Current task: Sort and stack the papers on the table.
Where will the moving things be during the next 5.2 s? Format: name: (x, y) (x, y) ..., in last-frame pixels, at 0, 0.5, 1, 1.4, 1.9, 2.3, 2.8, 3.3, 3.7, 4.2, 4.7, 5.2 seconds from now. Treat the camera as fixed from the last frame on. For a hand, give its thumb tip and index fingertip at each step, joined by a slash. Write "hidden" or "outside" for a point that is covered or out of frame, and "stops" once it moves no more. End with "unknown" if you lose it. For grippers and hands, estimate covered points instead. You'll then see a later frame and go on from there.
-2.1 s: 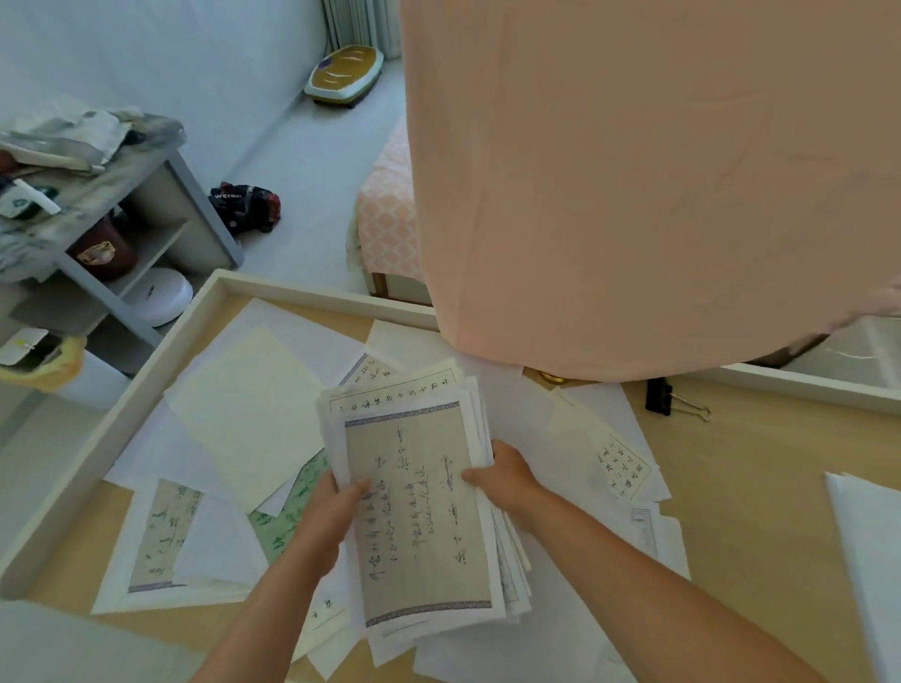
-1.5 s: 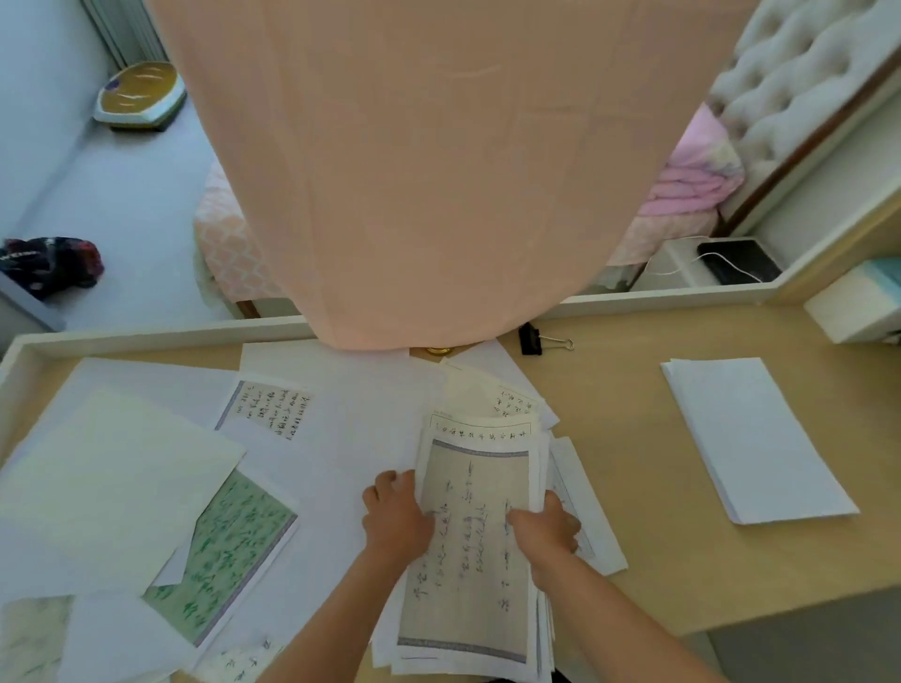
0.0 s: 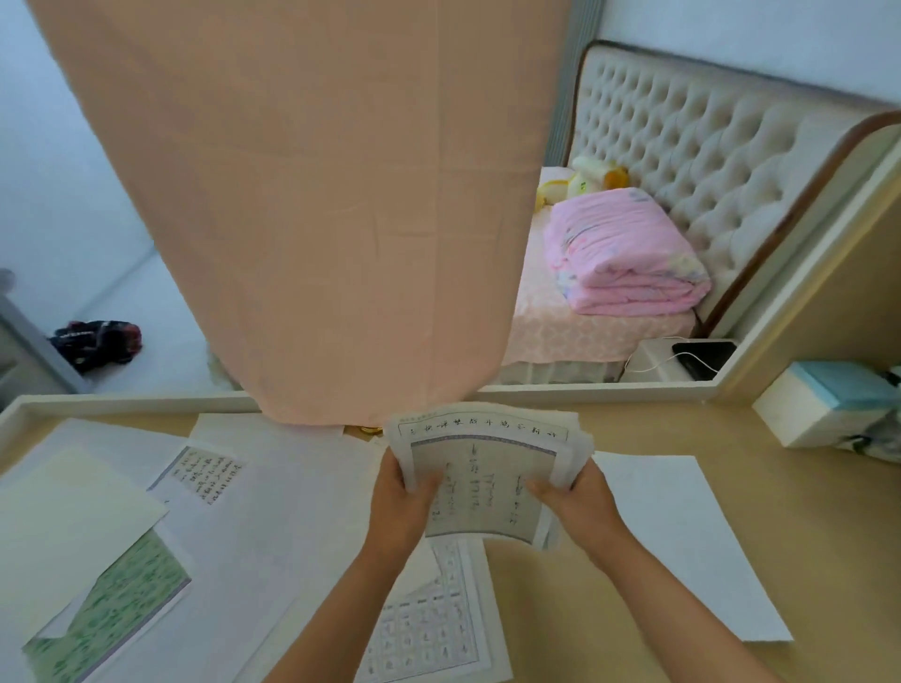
stack of papers with purple-bordered calligraphy top sheet: (486, 476) (513, 496) (518, 511) (512, 503) (492, 487) (461, 488) (455, 506) (458, 507) (465, 516) (492, 472) (532, 484) (670, 525)
left hand: (443, 467)/(428, 446) (462, 426)/(457, 456) (456, 447)/(454, 446) (463, 490)/(462, 468) (455, 462)/(461, 452) (391, 464)/(385, 454) (371, 469)/(373, 469) (382, 459)/(386, 457) (453, 470)/(456, 465) (442, 450)/(439, 421) (476, 492)/(477, 486) (630, 518)/(623, 512)
right hand: (530, 481)/(537, 449) (552, 484)/(559, 452) (553, 497)/(556, 464) (558, 488)/(572, 441) (527, 448)/(531, 454) (528, 489)/(530, 469) (535, 518)/(535, 498) (529, 506)/(525, 490) (526, 476)/(523, 475) (542, 497)/(543, 464) (593, 508)/(593, 495) (737, 517)/(727, 499)

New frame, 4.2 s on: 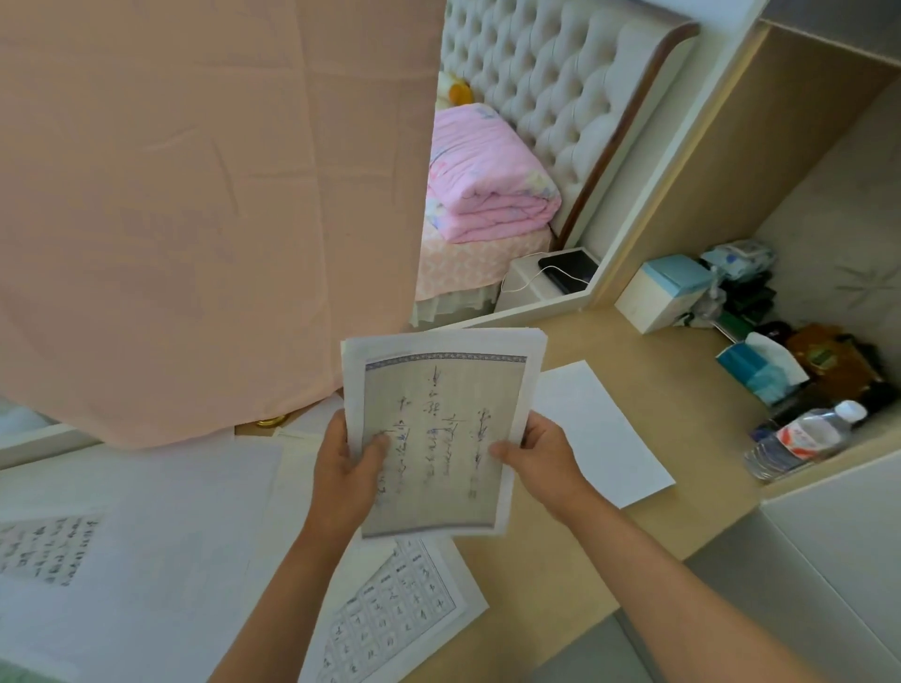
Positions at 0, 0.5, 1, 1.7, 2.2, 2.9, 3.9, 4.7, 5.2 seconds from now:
stack of papers with purple-bordered calligraphy top sheet: (439, 437) (470, 431) (582, 427) (532, 460) (511, 466) stops
white sheet with sparse green handwriting: hidden hidden hidden hidden hidden outside outside outside (204, 652)
blank white sheets: hidden hidden hidden hidden (291, 512) (185, 556) (226, 579) (306, 558) (356, 532)
left hand: (383, 431)/(373, 402) (421, 458)/(421, 452) (556, 432)/(548, 427) (529, 460)/(500, 460) (453, 470)/(424, 464) (223, 681)/(131, 633) (303, 618)/(306, 583) (179, 579)/(158, 539) (185, 591)/(149, 546)
right hand: (494, 446)/(489, 414) (532, 436)/(528, 424) (631, 404)/(621, 390) (587, 443)/(570, 437) (510, 433)/(488, 424) (333, 558)/(348, 518) (324, 543)/(317, 538) (321, 504)/(344, 482) (373, 489)/(400, 435)

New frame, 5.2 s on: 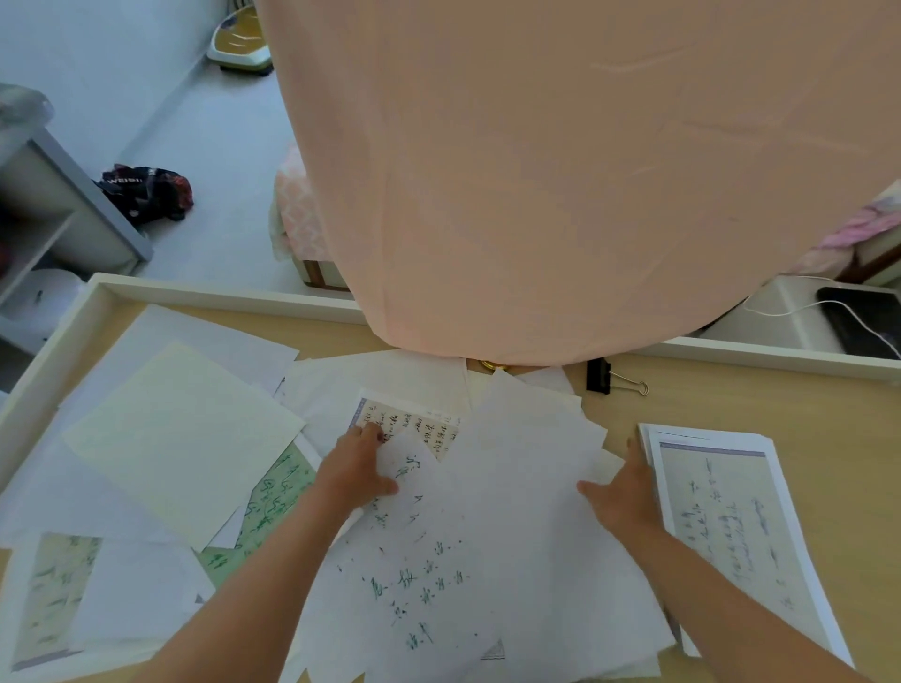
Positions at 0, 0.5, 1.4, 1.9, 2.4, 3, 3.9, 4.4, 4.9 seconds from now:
white sheet with sparse green handwriting: (415, 556) (443, 568) (518, 613) (554, 612) (553, 547) (546, 499) (325, 525) (302, 517) (299, 547)
blank white sheets: (556, 521) (547, 461) (573, 472) (569, 451) (612, 502) hidden hidden hidden hidden
beige bordered sheet with dense writing: (408, 427) (408, 427) (408, 427) (408, 427) (408, 427) (408, 427) (408, 427) (388, 516) (321, 413)
left hand: (400, 487)/(382, 434) (430, 467)/(430, 452) (463, 452)/(475, 456) (491, 548)/(452, 468) (472, 501)/(429, 458) (491, 498)/(471, 512) (257, 559)/(253, 555) (237, 540)/(209, 542) (238, 558)/(232, 547)
right hand: (579, 485)/(624, 445) (475, 497)/(475, 483) (539, 529)/(567, 472) (571, 506)/(591, 490) (585, 509)/(586, 502) (578, 503)/(591, 468) (452, 469)/(456, 410) (388, 452)/(402, 438) (383, 434)/(382, 447)

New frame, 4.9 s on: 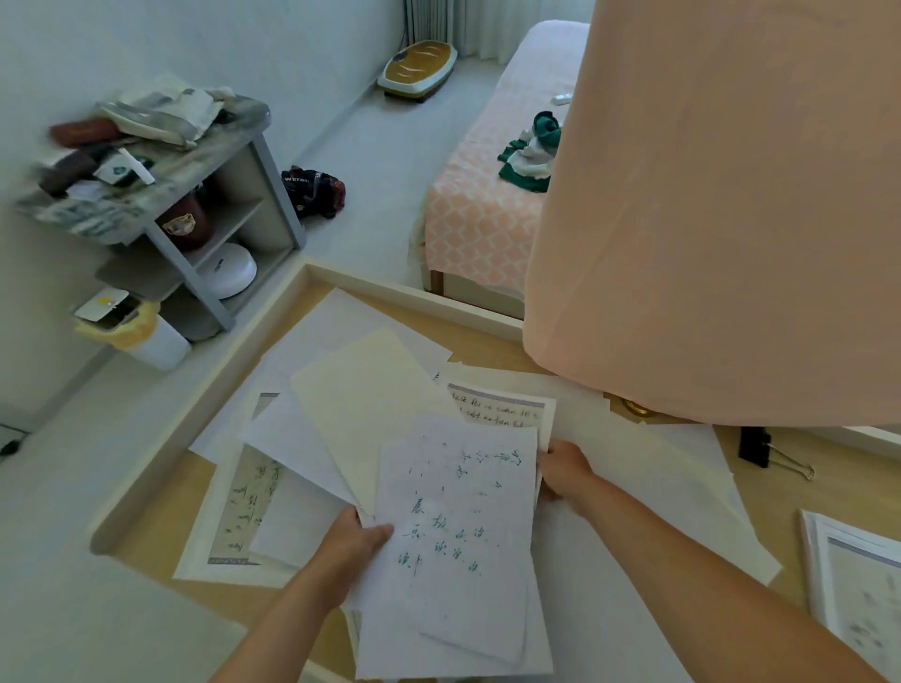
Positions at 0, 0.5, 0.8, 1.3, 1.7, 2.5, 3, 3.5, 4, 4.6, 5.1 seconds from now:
white sheet with sparse green handwriting: (458, 532) (465, 547) (490, 527) (458, 518) (448, 531) (639, 577) (667, 576) (624, 595) (628, 586) (639, 603) (661, 624)
blank cream sheet: (369, 411) (360, 417) (360, 440) (383, 467) (462, 395) hidden hidden hidden hidden hidden hidden
green calligraphy sheet: hidden hidden hidden hidden (337, 452) (595, 471) (661, 492) (605, 503) (585, 495) hidden hidden
beige bordered sheet with dense writing: (503, 415) (491, 456) (511, 454) (486, 475) hidden hidden hidden hidden hidden hidden hidden
left hand: (391, 526)/(383, 515) (337, 484)/(345, 494) (324, 490)/(330, 493) (335, 519)/(344, 496) (370, 486)/(372, 471) (563, 505)/(554, 523) (555, 584)/(551, 595) (579, 546)/(569, 535) (542, 505)/(550, 514) (600, 535)/(578, 489) (631, 552)/(629, 536)
right hand: (531, 448)/(524, 460) (497, 498)/(496, 483) (523, 478)/(518, 485) (499, 516)/(499, 501) (492, 528)/(492, 498) (702, 603)/(706, 582) (747, 623)/(737, 607) (699, 607)/(696, 570) (740, 589)/(726, 586) (744, 620)/(780, 612) (752, 591)/(756, 584)

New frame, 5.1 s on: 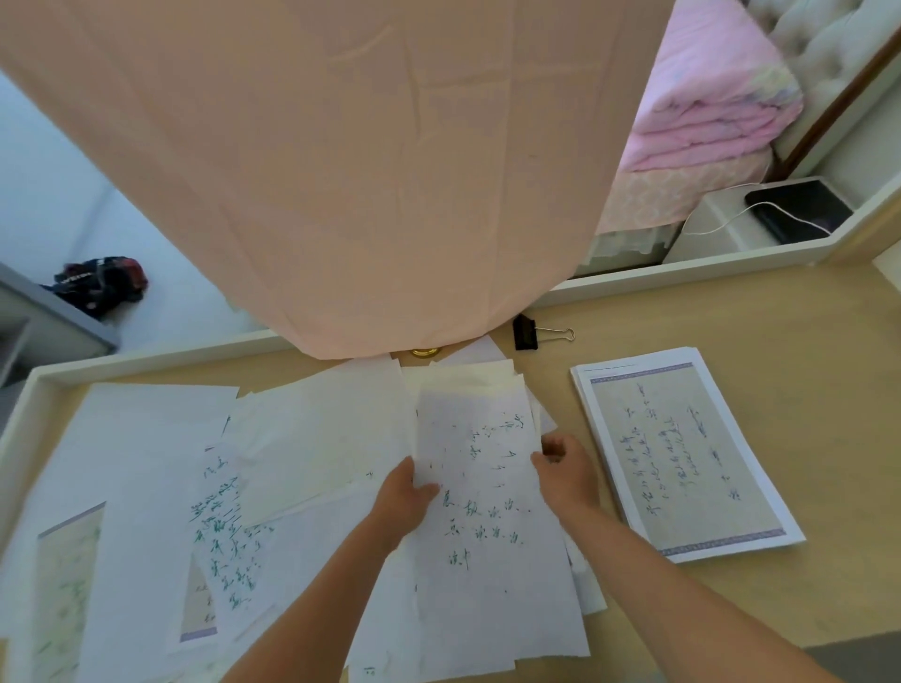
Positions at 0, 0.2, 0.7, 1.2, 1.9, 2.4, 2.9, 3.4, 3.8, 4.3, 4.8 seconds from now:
white sheet with sparse green handwriting: (493, 524) (488, 507) (505, 517) (491, 490) (491, 490) (491, 490) (491, 490) (491, 490) (491, 490) hidden hidden
green calligraphy sheet with white back: (321, 437) (321, 437) (321, 437) (321, 437) (312, 425) (207, 470) (290, 534) (310, 586) (377, 546) (555, 502) (556, 496)
blank white sheet: (148, 549) (148, 549) (148, 549) (148, 549) (148, 549) (148, 549) (161, 572) (130, 545) (279, 562) (474, 499) (484, 495)
left hand: (433, 483)/(432, 470) (402, 483)/(411, 472) (368, 490)/(376, 441) (285, 516)/(310, 475) (252, 485)/(253, 478) (122, 577)/(82, 566) (122, 569)/(130, 563) (8, 560)/(38, 536) (216, 566)/(220, 539) (396, 504)/(367, 477) (445, 505)/(429, 502)
right hand: (535, 458)/(535, 451) (556, 442)/(552, 458) (536, 476)/(554, 417) (359, 508)/(354, 457) (281, 508)/(308, 438) (184, 463)/(185, 454) (288, 516)/(282, 505) (278, 536)/(275, 531) (329, 502)/(329, 516) (524, 487)/(532, 467) (546, 495)/(548, 478)

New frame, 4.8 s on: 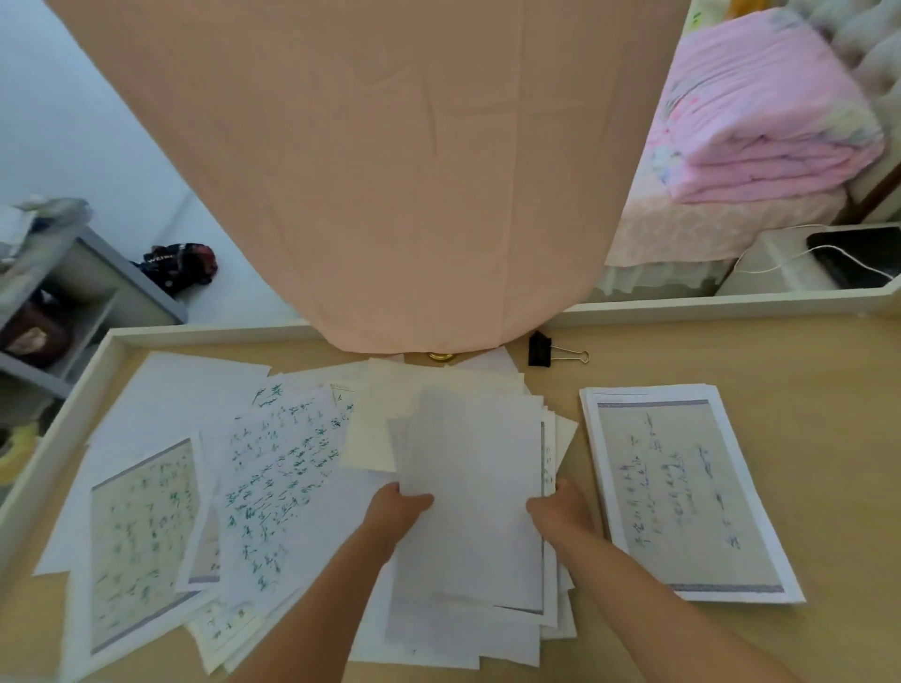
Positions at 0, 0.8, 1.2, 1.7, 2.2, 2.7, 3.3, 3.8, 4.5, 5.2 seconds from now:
green calligraphy sheet with white back: (548, 514) (555, 465) hidden hidden hidden hidden hidden hidden hidden hidden
blank white sheet: (476, 500) (496, 511) hidden hidden hidden hidden hidden hidden hidden hidden
blank cream sheet: (387, 408) (354, 414) (427, 504) (464, 564) (464, 516) (449, 526) (481, 516) (486, 515) (478, 535) (410, 394)
left hand: (433, 501)/(421, 497) (313, 431)/(308, 428) (336, 452)/(340, 456) (394, 511)/(372, 477) (385, 506)/(370, 494) (381, 512)/(364, 505) (443, 512)/(415, 499) (444, 519)/(406, 495) (428, 533)/(409, 520) (322, 422)/(304, 388)
right hand: (534, 510)/(542, 494) (558, 504)/(554, 476) (502, 503)/(488, 502) (477, 529)/(485, 502) (490, 501)/(498, 481) (511, 492)/(516, 477) (550, 500)/(584, 467) (537, 494)/(555, 453) (531, 501)/(519, 465) (442, 410)/(439, 388)

